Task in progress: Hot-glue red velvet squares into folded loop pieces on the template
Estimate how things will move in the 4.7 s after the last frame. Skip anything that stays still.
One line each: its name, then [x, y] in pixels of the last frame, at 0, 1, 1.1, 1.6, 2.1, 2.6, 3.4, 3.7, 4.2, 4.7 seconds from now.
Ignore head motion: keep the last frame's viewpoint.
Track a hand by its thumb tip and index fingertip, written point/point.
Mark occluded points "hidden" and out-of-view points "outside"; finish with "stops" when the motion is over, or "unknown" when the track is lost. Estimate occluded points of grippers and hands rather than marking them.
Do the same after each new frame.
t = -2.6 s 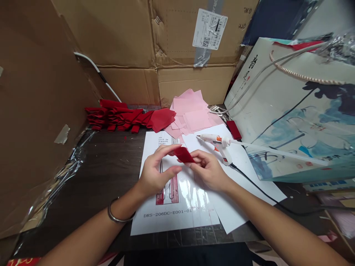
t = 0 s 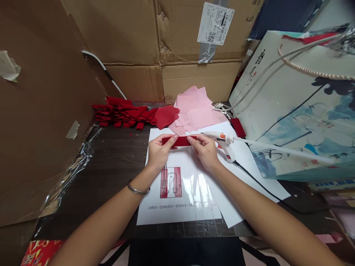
left hand: [179, 136]/[177, 136] [174, 134]/[177, 137] [173, 134]/[176, 137] [174, 133]/[176, 137] [176, 135]/[177, 136] [176, 134]/[177, 136] [170, 130]/[171, 131] [174, 133]/[170, 130] [169, 130]/[170, 134] [161, 127]/[165, 129]
right hand: [188, 138]/[186, 139] [192, 135]/[193, 146] [191, 136]/[193, 146] [194, 133]/[190, 140] [195, 131]/[191, 136] [192, 132]/[190, 138] [191, 133]/[188, 139] [189, 136]/[187, 138] [193, 133]/[189, 138] [188, 137]/[186, 139]

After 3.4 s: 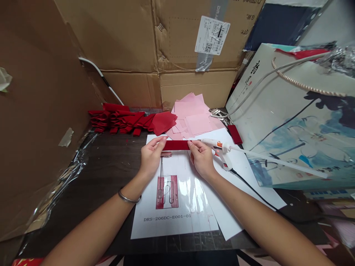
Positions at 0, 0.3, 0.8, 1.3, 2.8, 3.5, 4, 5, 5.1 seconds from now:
folded red velvet strip: [176, 146] [176, 146] [176, 144] [175, 146] [176, 157] stops
white hot glue gun: [219, 146] [219, 146] [219, 146] [219, 146] [219, 146] [213, 156] [202, 156] [199, 153] [199, 154]
left hand: [167, 138]/[168, 138] [171, 141]/[167, 137] [166, 138]/[167, 141] [158, 135]/[162, 136] [181, 162]/[182, 153] [179, 160]/[182, 153] [175, 158]/[179, 157] [176, 160]/[180, 156] [177, 161]/[180, 156]
right hand: [188, 141]/[185, 146] [186, 144]/[185, 146] [190, 141]/[186, 146] [185, 145]/[183, 147] [227, 169]/[242, 156] [208, 161]/[200, 158] [200, 162]/[194, 163] [198, 158]/[201, 162] [198, 158]/[201, 165]

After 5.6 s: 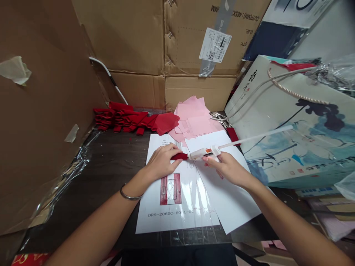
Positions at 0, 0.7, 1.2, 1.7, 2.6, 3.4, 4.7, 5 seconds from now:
folded red velvet strip: [177, 156] [180, 152] [182, 153] [181, 151] [181, 152] [182, 152] [193, 162] [193, 162]
white hot glue gun: [208, 153] [223, 159] [220, 167] [229, 161] [225, 162] [221, 149] [224, 146] [224, 146]
left hand: [182, 160]/[184, 155] [184, 157]/[187, 149] [183, 156]/[187, 149] [180, 154]/[186, 147] [184, 155]/[187, 149] [184, 156]/[189, 148] [190, 165]/[197, 160] [189, 164]/[197, 160]
right hand: [205, 157]/[205, 165] [214, 164]/[212, 170] [213, 172]/[217, 176] [219, 167]/[217, 169] [218, 167]/[220, 169] [220, 167]/[228, 153] [201, 161]/[197, 162] [200, 164]/[197, 162]

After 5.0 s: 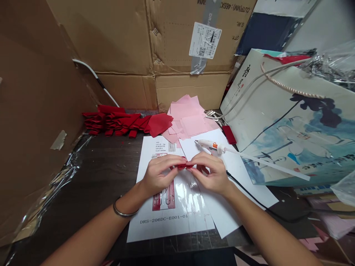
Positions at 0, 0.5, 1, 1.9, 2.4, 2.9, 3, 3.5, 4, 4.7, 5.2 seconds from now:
left hand: [180, 168]/[187, 164] [180, 167]/[185, 164] [180, 165]/[184, 164] [181, 164]/[183, 160] [181, 162]/[184, 159] [183, 165]/[184, 162] [184, 166]/[184, 164] [182, 163]/[184, 157] [181, 161]/[183, 159] [181, 160]/[183, 159] [181, 162]/[182, 161]

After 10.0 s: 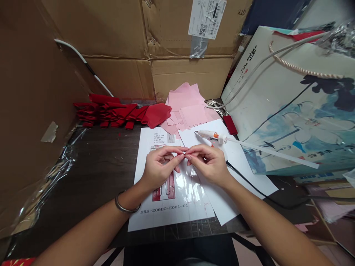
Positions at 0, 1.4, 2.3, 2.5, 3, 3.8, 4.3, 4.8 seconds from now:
folded red velvet strip: [183, 154] [183, 155] [176, 136] [181, 140] [182, 147] [181, 143] [182, 145] [177, 147]
left hand: [184, 156]/[183, 156] [179, 153]/[184, 151] [180, 150]/[178, 154] [184, 155]/[181, 158] [184, 156]/[181, 163] [185, 156]/[183, 164] [185, 156]/[184, 164] [187, 160]/[189, 163]

